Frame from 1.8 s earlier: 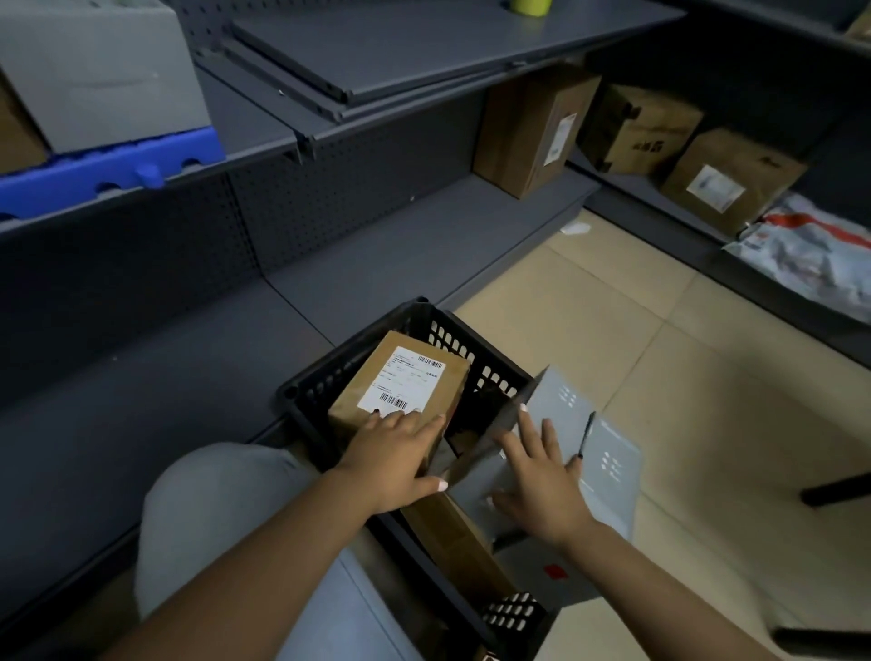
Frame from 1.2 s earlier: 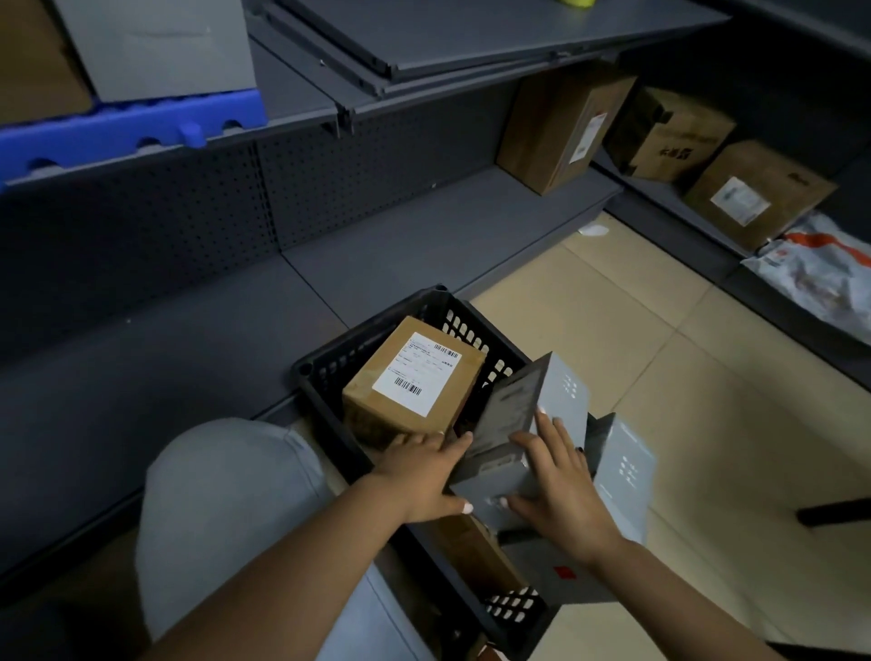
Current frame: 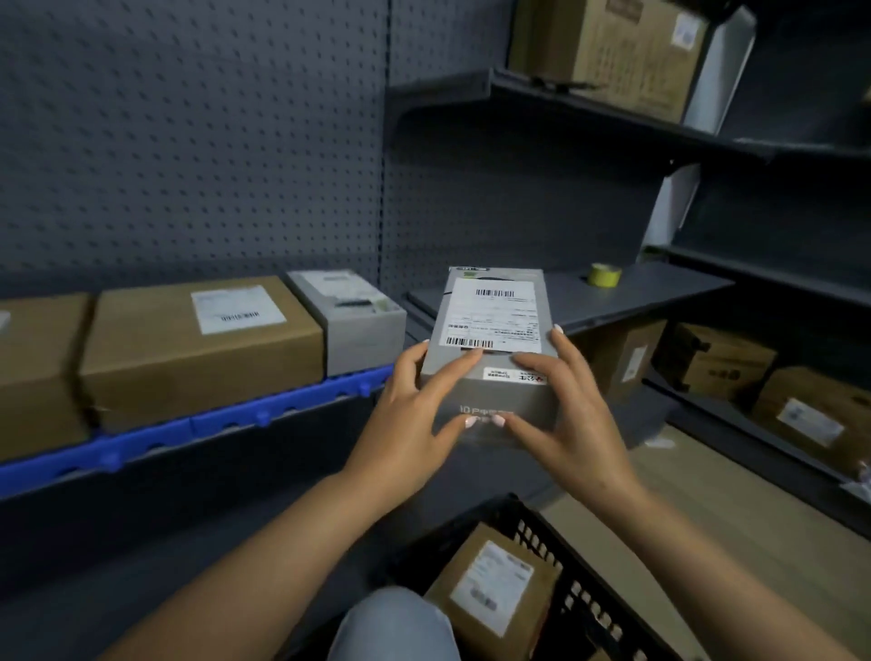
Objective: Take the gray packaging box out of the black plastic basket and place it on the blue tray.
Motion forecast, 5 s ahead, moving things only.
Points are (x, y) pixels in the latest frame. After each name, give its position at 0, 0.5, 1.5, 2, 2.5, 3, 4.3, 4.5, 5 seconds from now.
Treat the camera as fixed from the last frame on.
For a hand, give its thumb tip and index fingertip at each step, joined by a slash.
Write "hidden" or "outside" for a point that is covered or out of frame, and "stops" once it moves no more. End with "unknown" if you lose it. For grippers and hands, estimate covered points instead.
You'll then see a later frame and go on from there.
gray packaging box: (490, 348) (367, 258) (338, 257) (333, 256) (345, 263) (345, 263) (345, 271) stops
left hand: (469, 416)/(479, 345) (361, 302)/(370, 246) (300, 354)/(273, 300) (296, 357)/(274, 300) (333, 324)/(289, 254) (350, 307)/(309, 252) (349, 292)/(342, 232) (348, 295)/(341, 235) (370, 297)/(365, 227)
right hand: (499, 422)/(511, 363) (394, 300)/(387, 250) (317, 278)/(342, 236) (307, 272)/(336, 233) (378, 327)/(429, 270) (367, 328)/(413, 272) (377, 307)/(384, 238) (376, 310)/(383, 239) (408, 311)/(425, 238)

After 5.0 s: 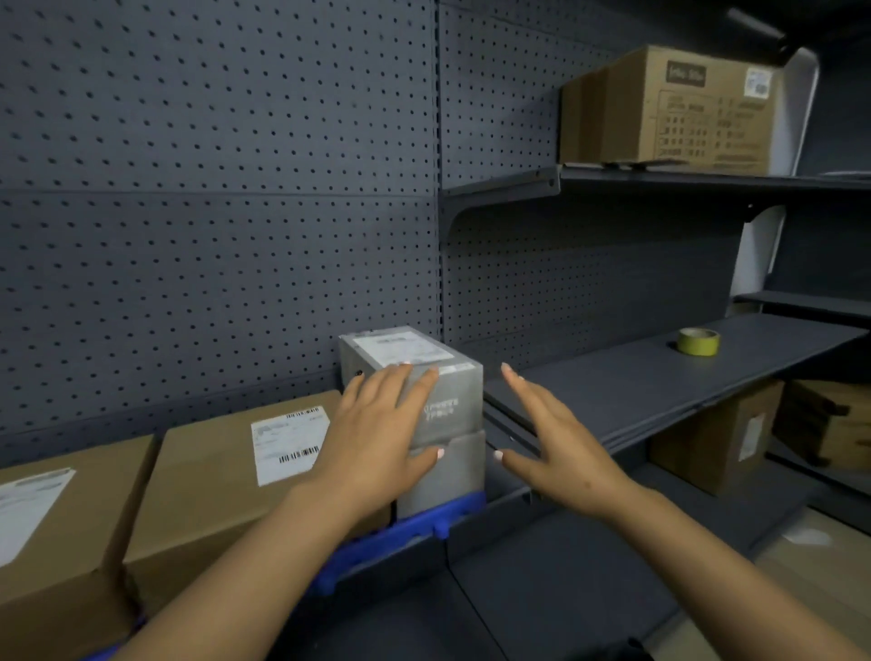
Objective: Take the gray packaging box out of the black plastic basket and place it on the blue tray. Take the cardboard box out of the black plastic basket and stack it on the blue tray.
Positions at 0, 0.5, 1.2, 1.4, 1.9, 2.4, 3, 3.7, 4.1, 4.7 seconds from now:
left hand: (448, 438)/(436, 355) outside/(560, 596) outside outside outside unknown
right hand: (493, 449)/(505, 358) outside/(702, 646) outside outside outside unknown

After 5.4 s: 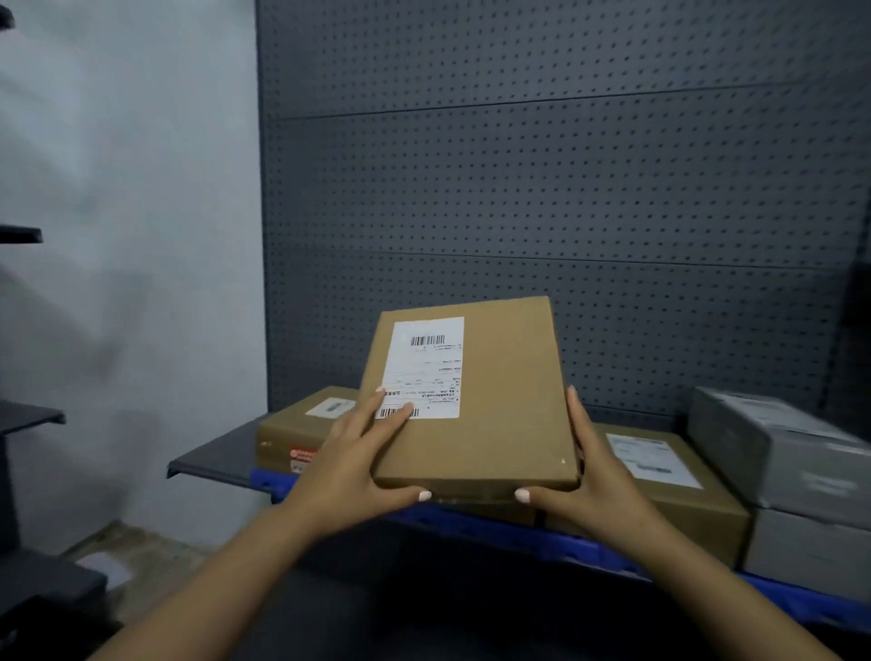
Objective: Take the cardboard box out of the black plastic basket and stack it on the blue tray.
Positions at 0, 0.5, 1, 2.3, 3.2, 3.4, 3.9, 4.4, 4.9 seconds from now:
flat cardboard box with white label: (470, 402) (599, 405) (613, 416) (666, 415) hidden hidden hidden hidden hidden
left hand: (428, 495)/(413, 398) (570, 455)/(551, 394) (589, 448)/(566, 398) (648, 455)/(636, 393) outside outside outside outside outside
right hand: (512, 494)/(574, 379) (643, 462)/(671, 409) (730, 426)/(739, 402) (772, 442)/(754, 395) outside outside outside outside outside

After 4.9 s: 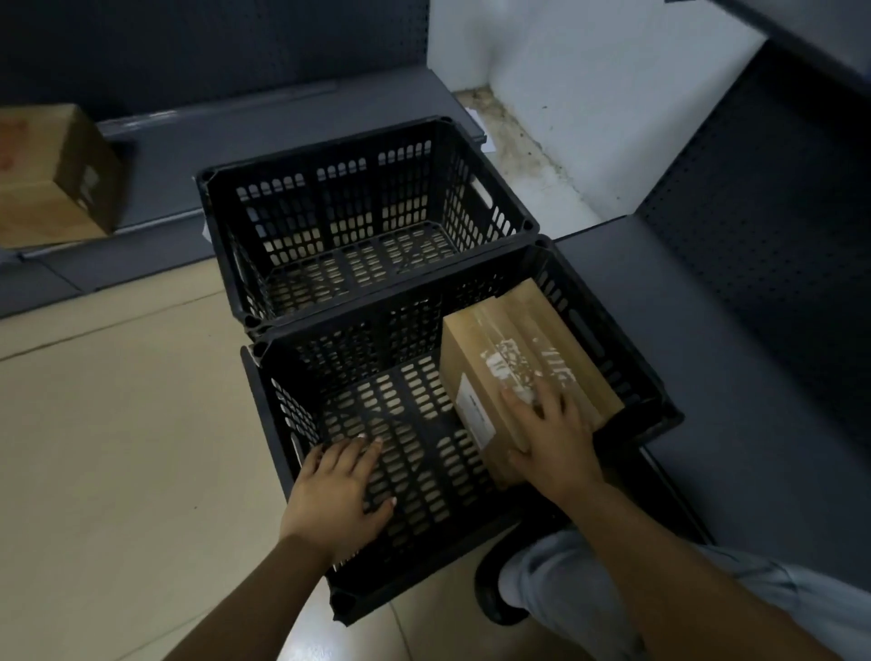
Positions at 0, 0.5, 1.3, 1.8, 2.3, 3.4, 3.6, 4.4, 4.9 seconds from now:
cardboard box with torn label patch: (501, 386) (563, 354) outside hidden outside hidden hidden hidden outside
left hand: (390, 503)/(373, 449) (420, 515)/(399, 419) unknown
right hand: (508, 441)/(506, 381) (608, 463)/(615, 373) unknown

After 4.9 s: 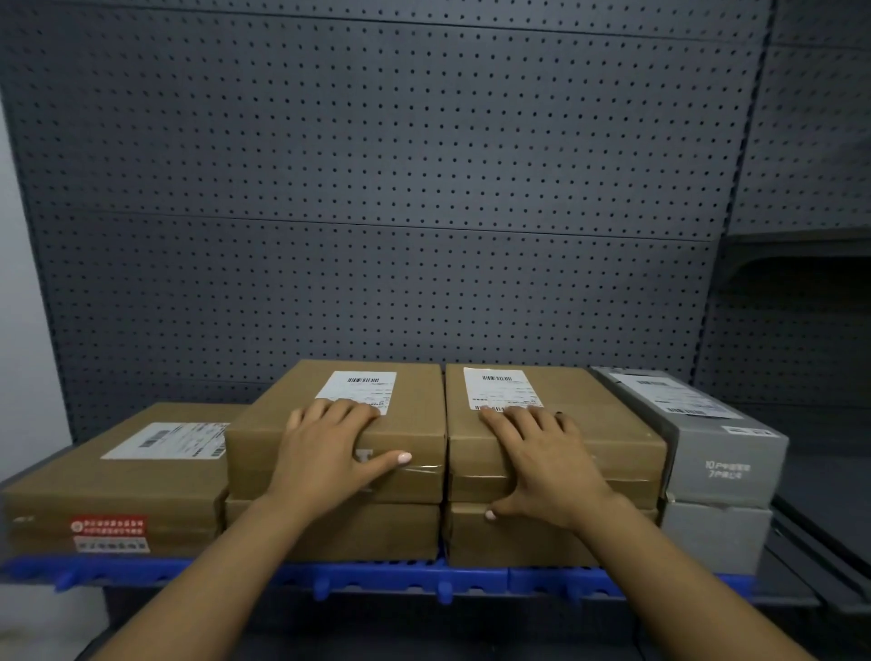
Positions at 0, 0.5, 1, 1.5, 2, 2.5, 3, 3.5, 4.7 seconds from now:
flat cardboard box with white label: (551, 427) (551, 427) (551, 427) (551, 427) (547, 428) (547, 428) (480, 413) stops
left hand: (409, 451)/(381, 408) (408, 444)/(383, 398) (407, 448)/(385, 405) (503, 458)/(486, 384) (528, 467)/(503, 398) (530, 458)/(507, 388) (309, 552)/(301, 470) outside outside
right hand: (481, 503)/(481, 400) (478, 499)/(482, 407) (478, 496)/(482, 409) (602, 441)/(610, 375) (626, 469)/(637, 411) (636, 463)/(638, 402) (388, 550)/(396, 464) outside outside

